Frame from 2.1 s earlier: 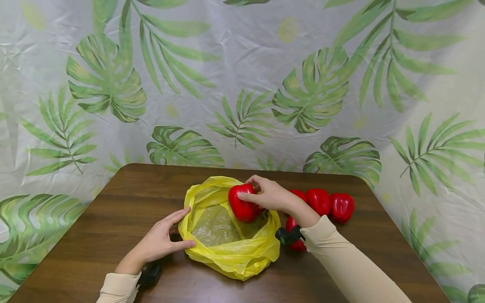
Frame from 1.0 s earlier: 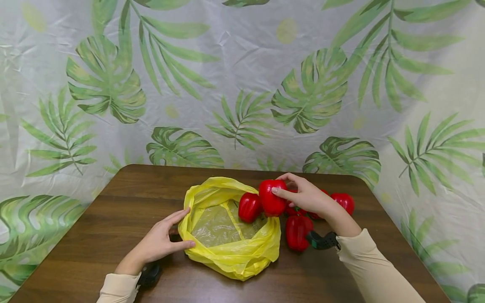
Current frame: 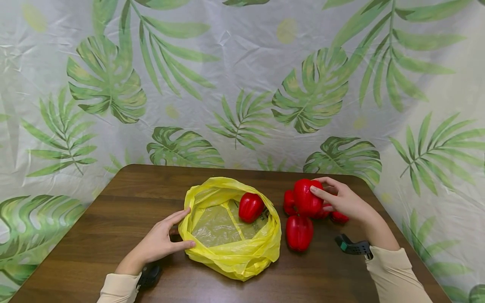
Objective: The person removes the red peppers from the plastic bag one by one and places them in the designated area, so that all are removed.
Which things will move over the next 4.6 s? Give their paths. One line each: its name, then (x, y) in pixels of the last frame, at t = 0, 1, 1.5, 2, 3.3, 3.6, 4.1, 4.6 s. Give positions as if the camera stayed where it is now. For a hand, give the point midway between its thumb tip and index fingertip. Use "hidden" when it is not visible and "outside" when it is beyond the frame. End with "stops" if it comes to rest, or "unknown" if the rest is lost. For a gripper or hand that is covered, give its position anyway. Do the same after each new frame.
red bell pepper: (308, 198) (326, 215) (329, 223) (326, 228) stops
right hand: (313, 185) (333, 203) (337, 210) (333, 215) (331, 219) (335, 213) (325, 198) (286, 200)

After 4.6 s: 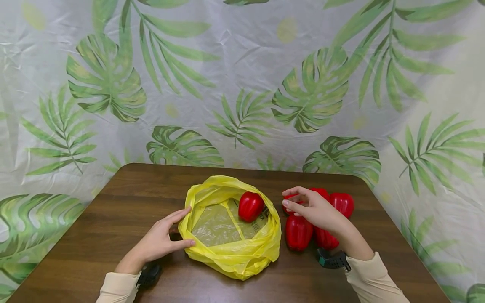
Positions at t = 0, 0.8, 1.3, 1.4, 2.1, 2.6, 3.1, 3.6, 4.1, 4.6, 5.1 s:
red bell pepper: (251, 207) (248, 207) (247, 207) (244, 208) (233, 211) (233, 212) (228, 218) (226, 222) (225, 220) (226, 218) (230, 216)
right hand: (286, 200) (249, 201) (245, 202) (244, 203) (235, 202) (234, 201) (231, 208) (228, 212) (227, 211) (228, 209) (232, 207)

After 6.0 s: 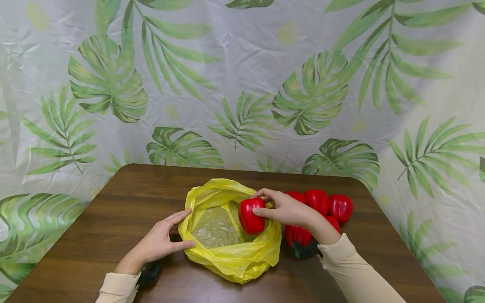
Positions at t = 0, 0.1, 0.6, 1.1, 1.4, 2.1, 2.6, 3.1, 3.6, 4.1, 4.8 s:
red bell pepper: (252, 215) (254, 215) (268, 212) (285, 209) (294, 209) (314, 215) (327, 221) (340, 224) (347, 227) (353, 229) (358, 231)
right hand: (256, 206) (258, 205) (272, 201) (291, 199) (301, 199) (321, 204) (333, 209) (349, 212) (355, 214) (361, 217) (367, 220)

